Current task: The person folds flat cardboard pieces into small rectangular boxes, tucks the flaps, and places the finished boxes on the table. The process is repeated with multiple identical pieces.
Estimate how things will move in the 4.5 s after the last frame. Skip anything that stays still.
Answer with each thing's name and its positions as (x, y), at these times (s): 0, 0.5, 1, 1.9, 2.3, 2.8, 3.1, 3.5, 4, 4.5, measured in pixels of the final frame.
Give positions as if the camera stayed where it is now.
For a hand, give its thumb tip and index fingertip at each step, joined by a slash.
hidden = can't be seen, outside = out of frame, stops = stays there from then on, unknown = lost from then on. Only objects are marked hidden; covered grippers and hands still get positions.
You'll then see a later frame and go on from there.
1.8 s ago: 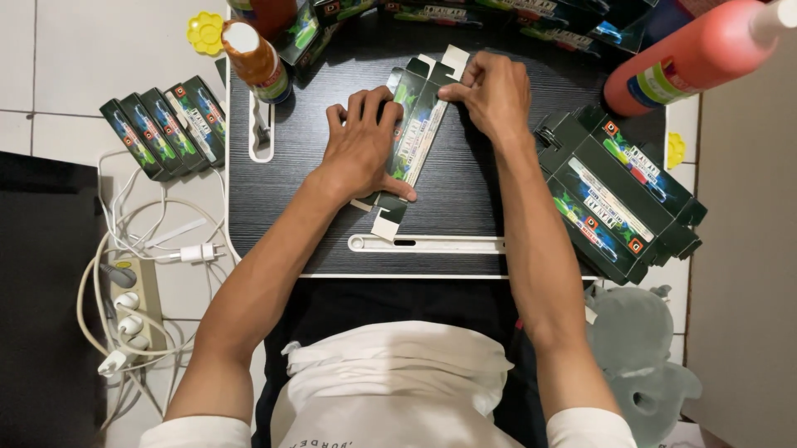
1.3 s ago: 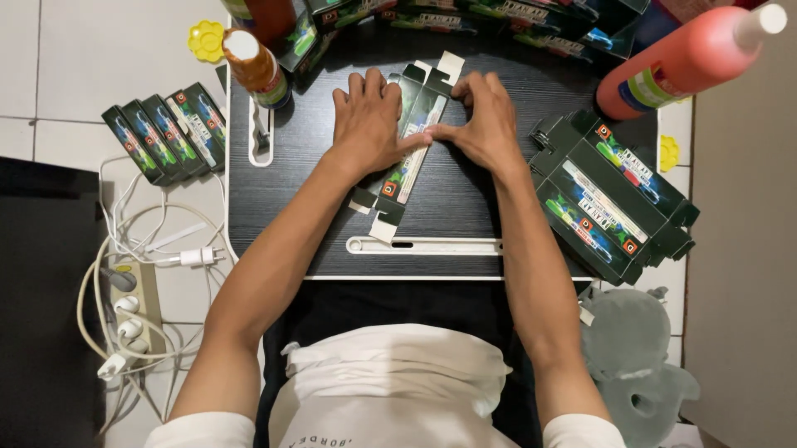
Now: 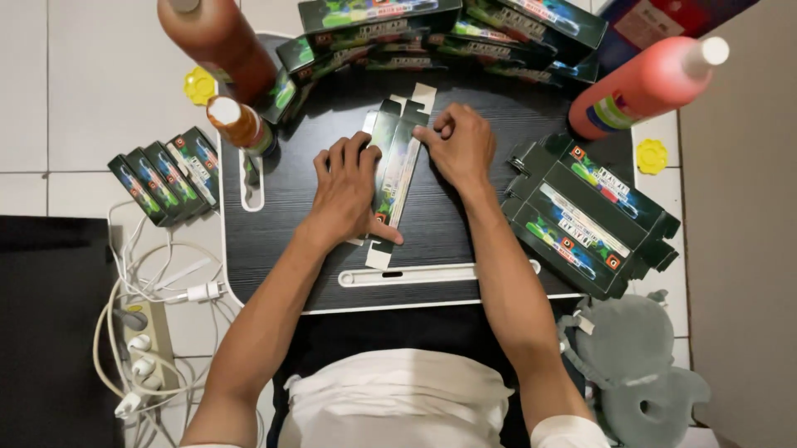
dark green printed cardboard box blank with white inside: (394, 172) (394, 171) (394, 167) (397, 164) (401, 162) (399, 179) (409, 180) (397, 195) (372, 150) (386, 160)
left hand: (399, 246)/(379, 158) (402, 242)/(379, 156) (400, 244)/(381, 154) (407, 242)/(381, 152) (410, 187)/(369, 126) (425, 231)/(430, 186) (360, 222)/(394, 180) (378, 212)/(377, 212) (393, 194)/(378, 192) (406, 172)/(391, 148)
right hand: (418, 132)/(442, 131) (403, 167)/(434, 130) (410, 141)/(438, 128) (414, 128)/(442, 130) (422, 123)/(439, 132) (416, 150)/(420, 128) (431, 150)/(427, 124) (405, 154)/(392, 123) (442, 125)/(438, 109) (405, 161)/(419, 122)

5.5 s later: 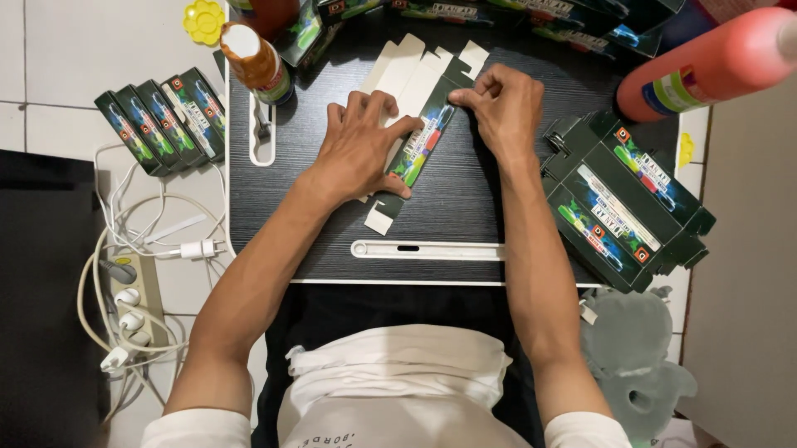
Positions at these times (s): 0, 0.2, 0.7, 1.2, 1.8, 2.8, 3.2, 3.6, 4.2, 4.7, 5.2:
dark green printed cardboard box blank with white inside: (413, 131) (412, 132) (413, 130) (413, 133) (417, 131) (418, 134) (443, 134) (444, 133) (444, 125) (441, 130) (439, 137)
left hand: (409, 198)/(420, 125) (408, 200)/(419, 126) (407, 199)/(419, 126) (407, 200)/(418, 127) (416, 143)/(409, 118) (440, 154)/(441, 143) (432, 149)/(436, 113) (413, 126)/(401, 106) (381, 89)/(389, 104) (409, 119)/(391, 110) (405, 126)/(405, 99)
right hand: (446, 96)/(475, 103) (444, 99)/(474, 103) (428, 134)/(473, 102) (451, 87)/(477, 100) (449, 112)/(469, 100) (464, 104)/(474, 99) (516, 82)/(475, 84) (474, 108)/(496, 81) (471, 98)/(502, 80) (467, 100)/(495, 84) (462, 109)/(480, 90)

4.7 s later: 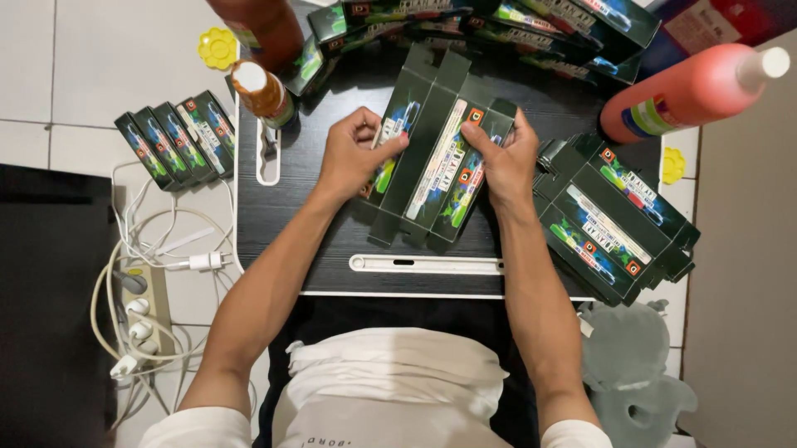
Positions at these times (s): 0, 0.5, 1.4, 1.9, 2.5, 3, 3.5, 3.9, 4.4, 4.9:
dark green printed cardboard box blank with white inside: (433, 149) (431, 156) (413, 157) (425, 164) (439, 166) (450, 172) (434, 159) (422, 145) (432, 143) (429, 168)
left hand: (404, 139)/(387, 131) (400, 146)/(400, 121) (431, 159)/(428, 141) (439, 173)/(442, 174) (439, 200)/(429, 210) (434, 231)/(425, 228) (440, 186)/(431, 177) (417, 150)/(399, 160) (429, 208)/(437, 124) (383, 123)/(367, 81)
right hand: (457, 123)/(483, 108) (452, 131)/(469, 113) (441, 139)/(450, 122) (440, 138)/(442, 139) (477, 119)/(469, 124) (497, 110)/(486, 112) (482, 113)/(471, 107) (450, 131)/(485, 94) (506, 124)/(438, 127) (465, 138)/(441, 140)

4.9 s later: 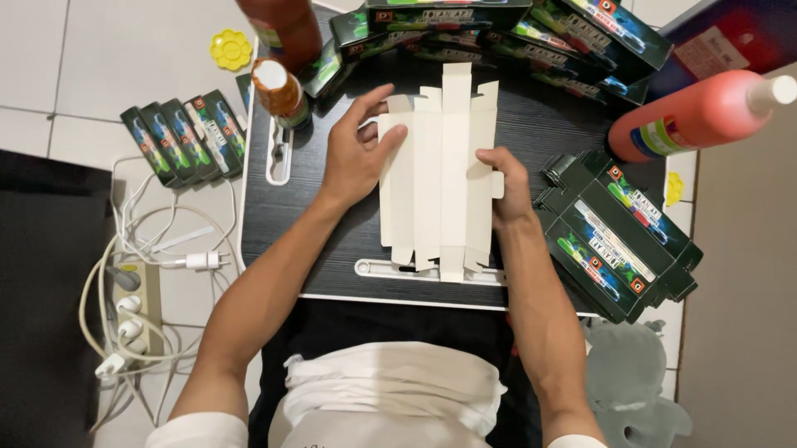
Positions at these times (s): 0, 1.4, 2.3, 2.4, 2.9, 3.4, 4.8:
dark green printed cardboard box blank with white inside: (441, 177) (448, 173) (435, 209) (436, 212) (437, 217) (432, 212) (427, 211)
left hand: (398, 131)/(384, 88) (401, 124)/(397, 130) (421, 163)/(419, 146) (426, 159)/(420, 145) (427, 161)/(426, 138) (416, 140)/(419, 129) (420, 148)/(421, 136)
right hand: (478, 149)/(453, 150) (473, 143)/(476, 123) (452, 150)/(460, 137) (452, 151)/(462, 141) (448, 152)/(458, 145) (447, 150)/(455, 145) (453, 154)/(453, 139)

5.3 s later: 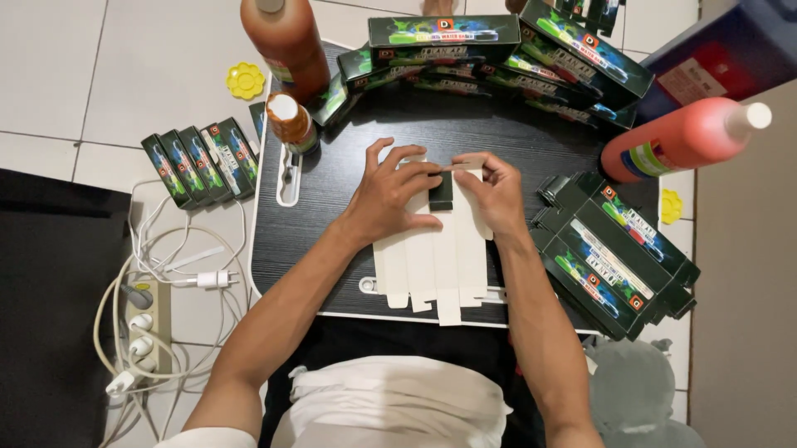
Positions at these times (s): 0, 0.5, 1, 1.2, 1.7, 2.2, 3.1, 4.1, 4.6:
left hand: (447, 218)/(438, 181) (425, 169)/(417, 136) (434, 181)/(427, 182) (444, 173)/(432, 174) (458, 170)/(449, 169) (444, 160)/(453, 146) (442, 157)/(447, 149) (427, 144)/(427, 132) (431, 145)/(429, 131)
right hand: (452, 173)/(454, 157) (444, 180)/(448, 167) (447, 176)/(456, 165) (458, 174)/(466, 161) (461, 172)/(469, 167) (455, 179)/(464, 149) (456, 169)/(458, 157) (449, 174)/(456, 157) (456, 173)/(459, 172)

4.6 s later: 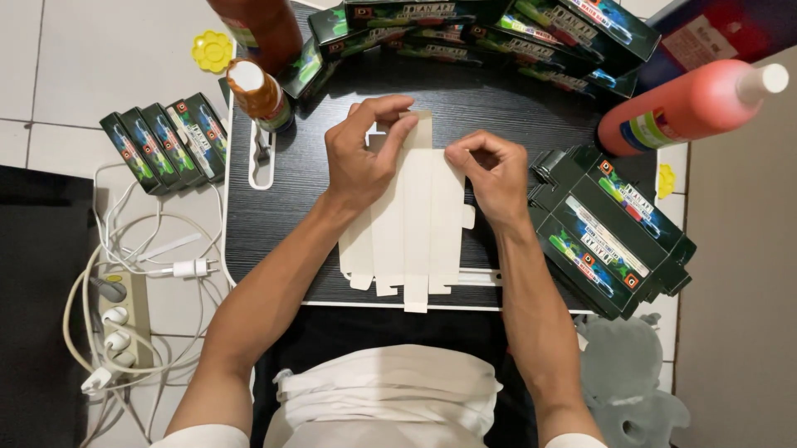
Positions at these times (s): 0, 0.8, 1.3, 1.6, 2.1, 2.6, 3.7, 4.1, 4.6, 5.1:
dark green printed cardboard box blank with white inside: (405, 214) (479, 110) (428, 207) (425, 215) (423, 220) (422, 218) (415, 211) (426, 215) stops
left hand: (416, 118)/(412, 102) (390, 104)/(378, 88) (399, 134)/(405, 129) (427, 145)/(431, 135) (428, 153)/(426, 137) (423, 133)/(413, 123) (429, 148)/(413, 100) (420, 145)/(412, 131) (432, 159)/(429, 152) (426, 141)/(422, 116)
right hand: (443, 150)/(447, 148) (580, 125)/(575, 98) (492, 135)/(454, 152) (438, 175)/(440, 160) (430, 163)/(432, 155) (432, 161)/(433, 152) (449, 144)/(453, 150) (453, 146)/(457, 137) (454, 148)/(460, 139) (454, 153)/(461, 141)

